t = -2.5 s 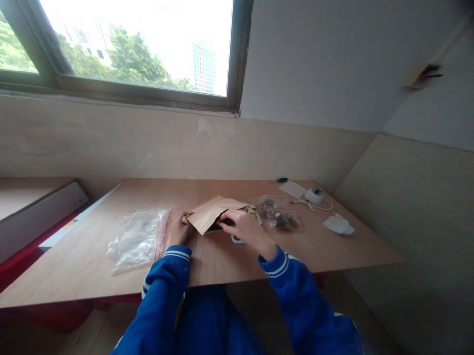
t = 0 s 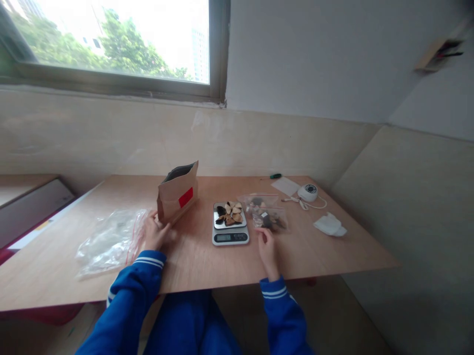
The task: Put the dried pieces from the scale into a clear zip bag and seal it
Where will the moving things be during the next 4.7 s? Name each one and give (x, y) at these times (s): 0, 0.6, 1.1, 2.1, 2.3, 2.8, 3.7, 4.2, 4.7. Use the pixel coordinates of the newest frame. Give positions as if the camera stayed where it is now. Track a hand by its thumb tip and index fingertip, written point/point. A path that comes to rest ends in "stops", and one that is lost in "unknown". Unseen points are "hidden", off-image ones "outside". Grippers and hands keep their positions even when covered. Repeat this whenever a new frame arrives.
clear zip bag: hidden (127, 237) (194, 234) (209, 211) (196, 226) (197, 224) (194, 228) stops
dried brown and pale pieces: (229, 213) (229, 213) (229, 213) (229, 213) (229, 213) (227, 215) (217, 213) (224, 213) (224, 212)
right hand: (260, 233)/(254, 231) (260, 233)/(255, 231) (205, 258)/(203, 246) (234, 212)/(235, 213) (232, 216)/(231, 209) (227, 222)/(225, 212) (219, 206)/(213, 199) (221, 216)/(216, 211) (223, 214)/(220, 210)

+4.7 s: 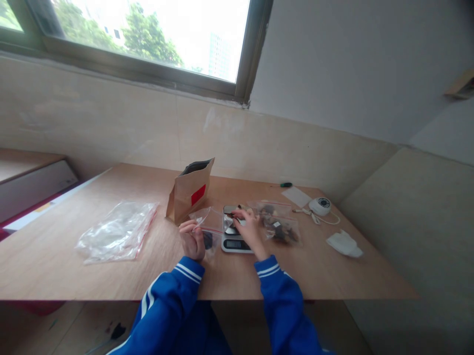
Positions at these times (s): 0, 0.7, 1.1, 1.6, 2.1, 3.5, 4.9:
dried brown and pale pieces: (236, 216) (241, 218) (242, 219) (241, 212) (244, 213) (238, 212) (233, 198)
right hand: (235, 218)/(232, 213) (230, 225)/(224, 218) (235, 225)/(232, 219) (237, 217)/(230, 215) (213, 247)/(214, 233) (245, 214)/(242, 208) (237, 202)/(237, 196)

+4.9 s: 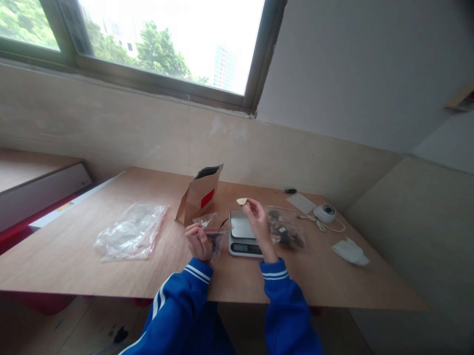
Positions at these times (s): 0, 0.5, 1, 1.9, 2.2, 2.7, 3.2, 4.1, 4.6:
clear zip bag: (213, 237) (213, 238) (223, 237) (225, 256) (226, 259) (223, 258) (229, 258) (238, 254) (240, 252)
dried brown and pale pieces: (242, 202) (213, 239) (222, 241) (225, 260) (226, 264) (223, 264) (227, 262) (239, 257) (242, 257)
left hand: (201, 233)/(201, 231) (200, 232)/(199, 233) (209, 240)/(212, 231) (205, 232)/(209, 234) (207, 234)/(209, 236) (205, 234)/(209, 236) (205, 233)/(208, 236) (220, 232)/(218, 240) (224, 235)/(220, 238)
right hand: (245, 206)/(245, 201) (236, 228)/(237, 219) (228, 239)/(240, 219) (241, 247)/(229, 245) (227, 260)/(228, 258) (228, 261)/(226, 258) (239, 257)/(238, 246) (260, 244)/(257, 243) (267, 245)/(261, 242)

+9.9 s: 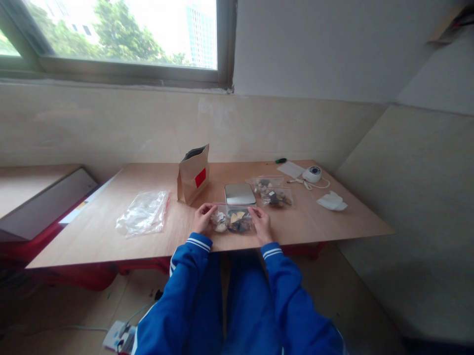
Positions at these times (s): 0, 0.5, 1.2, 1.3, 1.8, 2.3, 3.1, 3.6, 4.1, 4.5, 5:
right hand: (249, 209)/(248, 208) (244, 211)/(244, 212) (245, 211)/(245, 210) (246, 211)/(245, 210) (246, 211)/(244, 211) (245, 211)/(244, 211) (242, 212)/(240, 211) stops

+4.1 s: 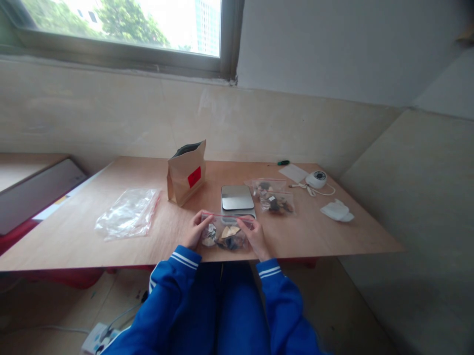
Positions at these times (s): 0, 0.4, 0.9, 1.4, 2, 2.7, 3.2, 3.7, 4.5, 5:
clear zip bag: (224, 232) (225, 233) (224, 234) (223, 233) (227, 231) (217, 231) (202, 235) stops
dried brown and pale pieces: (225, 236) (226, 236) (225, 237) (224, 236) (226, 234) (217, 234) (203, 238) stops
left hand: (213, 216)/(212, 219) (214, 217)/(213, 218) (214, 217)/(214, 218) (209, 214)/(208, 216) (209, 216)/(210, 217) (206, 216)/(207, 218) (191, 219)/(193, 220) (196, 221)/(198, 223) (199, 222)/(201, 221) (201, 224)/(202, 225)
right hand: (238, 220)/(238, 221) (236, 221)/(236, 217) (236, 221)/(235, 219) (236, 221)/(237, 219) (238, 220)/(239, 219) (226, 219)/(227, 217) (209, 225)/(210, 220) (211, 225)/(210, 223) stops

